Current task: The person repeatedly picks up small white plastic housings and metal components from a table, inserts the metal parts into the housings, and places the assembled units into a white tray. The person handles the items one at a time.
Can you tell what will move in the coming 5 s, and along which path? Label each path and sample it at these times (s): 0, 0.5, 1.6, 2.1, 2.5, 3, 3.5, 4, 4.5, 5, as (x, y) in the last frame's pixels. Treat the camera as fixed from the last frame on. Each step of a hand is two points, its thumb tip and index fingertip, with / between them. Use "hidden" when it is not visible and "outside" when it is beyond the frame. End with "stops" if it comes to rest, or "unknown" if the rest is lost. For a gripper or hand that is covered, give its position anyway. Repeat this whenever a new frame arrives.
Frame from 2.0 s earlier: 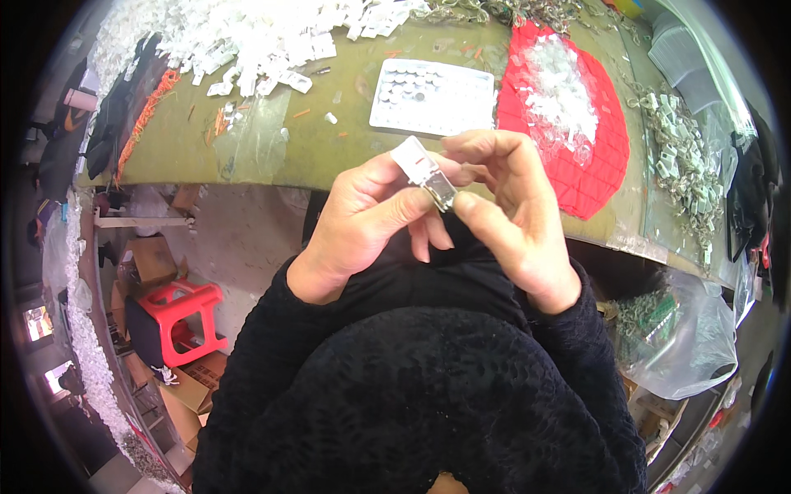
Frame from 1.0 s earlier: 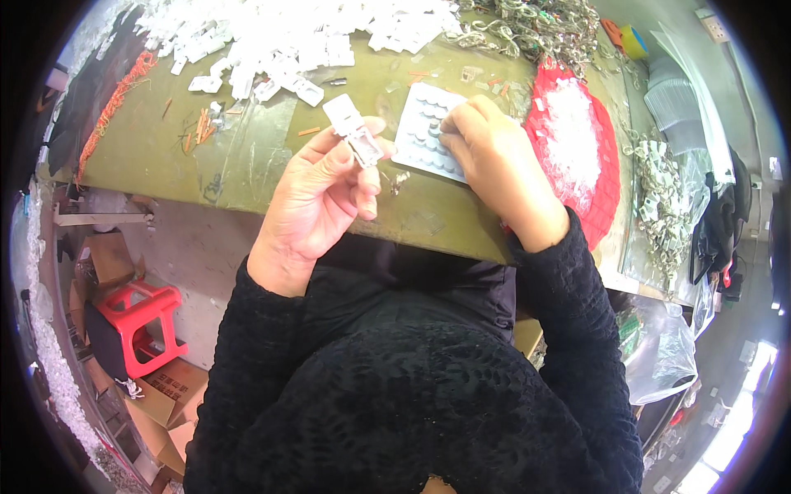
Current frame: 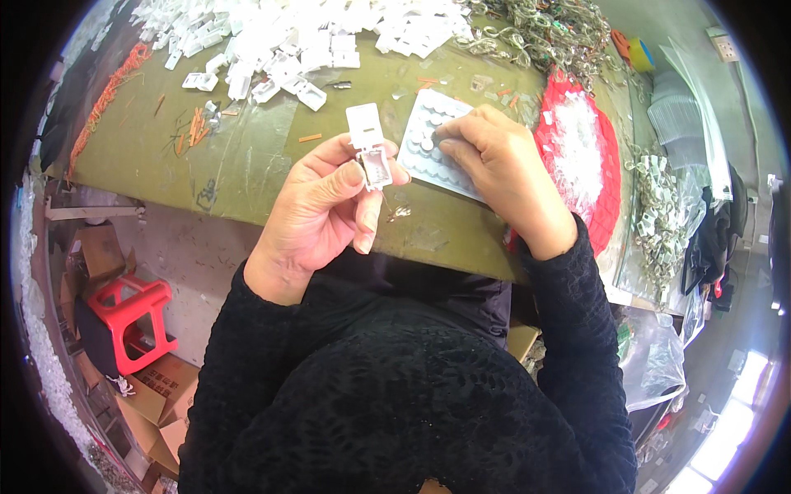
white hinged plastic housing: (370, 147) (376, 150) (380, 162) (375, 145) (385, 154) (368, 180) (419, 294) (463, 282) (477, 270) (468, 260)
left hand: (350, 161)/(387, 140) (359, 164)/(385, 151) (361, 173)/(387, 153) (358, 161)/(384, 144) (364, 164)/(386, 156) (355, 197)/(378, 174) (408, 293)/(422, 272) (455, 253)/(462, 253) (474, 275)/(481, 246) (463, 265)/(469, 240)
right hand: (450, 151)/(451, 136) (443, 165)/(452, 149) (392, 170)/(404, 160) (437, 156)/(441, 149) (419, 163)/(422, 152) (381, 201)/(400, 162) (441, 295)/(444, 282) (481, 315)/(490, 293) (482, 303)/(498, 275) (476, 291)/(487, 265)

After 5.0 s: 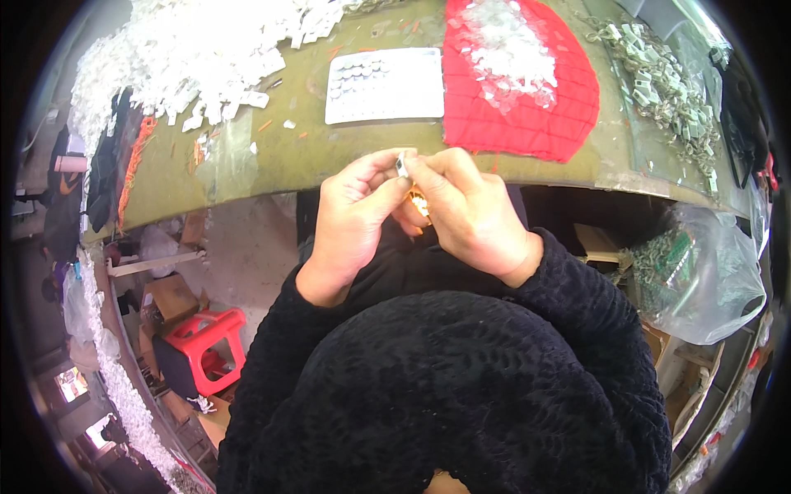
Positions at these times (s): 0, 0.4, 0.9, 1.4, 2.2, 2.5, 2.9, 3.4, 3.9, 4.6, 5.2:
white hinged plastic housing: (403, 167) (393, 167) (420, 180) (424, 178) (428, 195) (436, 198) (444, 196) (622, 43) hidden hidden hidden
left hand: (401, 174)/(411, 154) (372, 162)/(400, 152) (405, 175)/(432, 169) (402, 171)/(429, 168) (415, 187)/(430, 183) (424, 186)/(436, 185) (435, 185)/(442, 188) (615, 24)/(596, 22) (331, 17)/(328, 7) outside (342, 0)/(350, 5)
right hand: (427, 196)/(406, 159) (462, 169)/(451, 150) (509, 111)/(515, 109) (451, 159)/(447, 150) (442, 186)/(440, 183) (461, 193)/(462, 190) (468, 196)/(465, 193) (568, 135)/(555, 136) (553, 148)/(541, 148) (519, 150)/(509, 153) (475, 89)/(447, 95)

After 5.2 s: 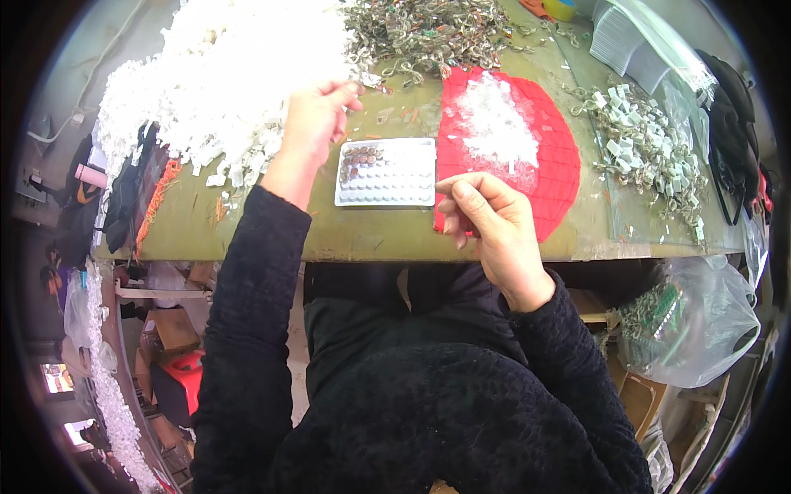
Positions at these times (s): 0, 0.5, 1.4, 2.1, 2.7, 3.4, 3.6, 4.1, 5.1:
metal clasp with small circuit board: (368, 82) (406, 142) (422, 159) (429, 170) (427, 164) (389, 173) (395, 172) (410, 185) hidden
metal clasp with small circuit board: hidden (409, 129) (445, 166) (438, 165) (445, 175) (451, 194) (449, 201) (443, 170) (542, 119)
left hand: (352, 87)/(359, 91) (409, 183)/(417, 173) (405, 171)/(400, 153) (425, 184)/(428, 178) (414, 178)/(418, 170) (395, 182)/(394, 176) (396, 181)/(401, 178) (404, 193)/(413, 196) (398, 161)/(405, 158)
right hand: (458, 185)/(436, 189) (428, 146)/(401, 145) (457, 149)/(434, 154) (447, 155)/(423, 148) (434, 181)/(430, 146) (427, 204)/(433, 154) (430, 205)/(435, 168) (444, 205)/(453, 202) (520, 115)/(528, 103)

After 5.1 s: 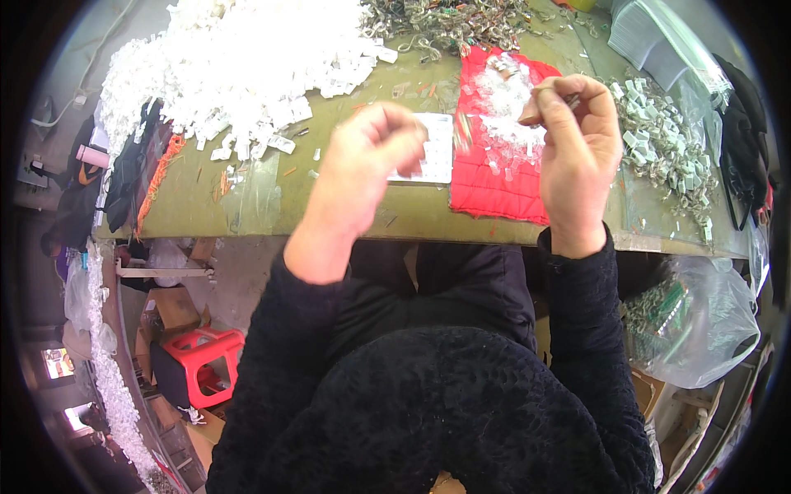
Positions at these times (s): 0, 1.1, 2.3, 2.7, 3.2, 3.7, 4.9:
white hinged plastic housing: hidden hidden (360, 213) (362, 218) (359, 204) (363, 217) (323, 174)
metal clasp with small circuit board: hidden (440, 202) (382, 209) (382, 227) (382, 212) (384, 216) (349, 220)
left hand: (417, 134)/(423, 131) (433, 191)/(442, 193) (374, 234)/(382, 198) (378, 237)/(376, 210) (369, 218)/(374, 194) (378, 225)/(374, 204) (315, 188)/(341, 164)
right hand: (546, 95)/(554, 84) (457, 209)/(444, 188) (395, 205)/(394, 207) (395, 225)/(394, 223) (396, 231)/(393, 213) (405, 223)/(413, 219) (410, 104)/(409, 98)

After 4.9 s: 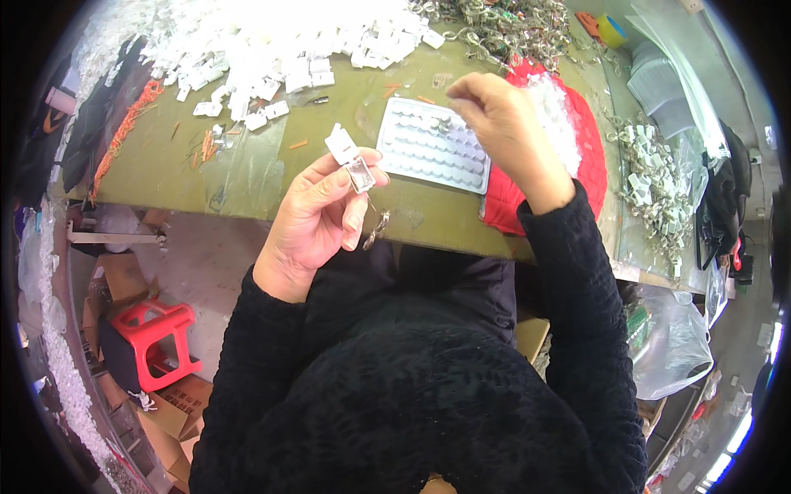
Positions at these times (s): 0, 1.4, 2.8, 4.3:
white hinged plastic housing: (350, 158) (370, 148) (369, 148) (369, 221)
metal clasp with small circuit board: (374, 217) hidden (383, 185) hidden
left hand: (340, 173)/(372, 150) (364, 156)/(384, 153) (353, 155)/(382, 147) (353, 225)/(376, 215)
right hand: (457, 100)/(457, 93) (395, 170)/(382, 150) (414, 142)/(413, 132) (383, 221)/(379, 204)

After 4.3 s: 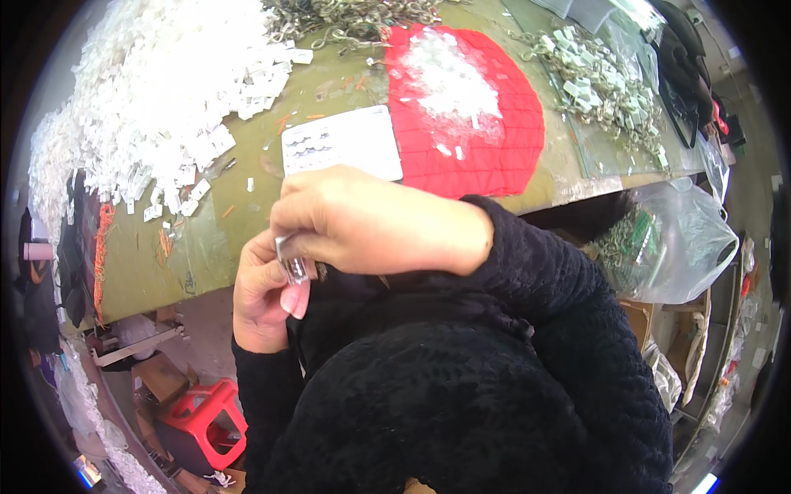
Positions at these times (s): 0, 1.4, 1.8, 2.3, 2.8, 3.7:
white hinged plastic housing: (292, 257) (359, 232) (379, 234) (391, 233) (395, 248) (395, 252)
metal clasp with small circuit board: hidden (383, 266) (397, 255) (403, 259) (406, 271) hidden
left hand: (280, 266)/(303, 246) (348, 237)/(367, 214) (362, 235)/(375, 212) (374, 230)/(394, 216) (384, 242)/(396, 237) (387, 245)/(397, 244)
right hand: (298, 253)/(291, 239) (396, 258)/(373, 224) (465, 155)/(472, 152) (432, 213)/(425, 209) (424, 247)/(426, 240) (417, 263)/(424, 259)

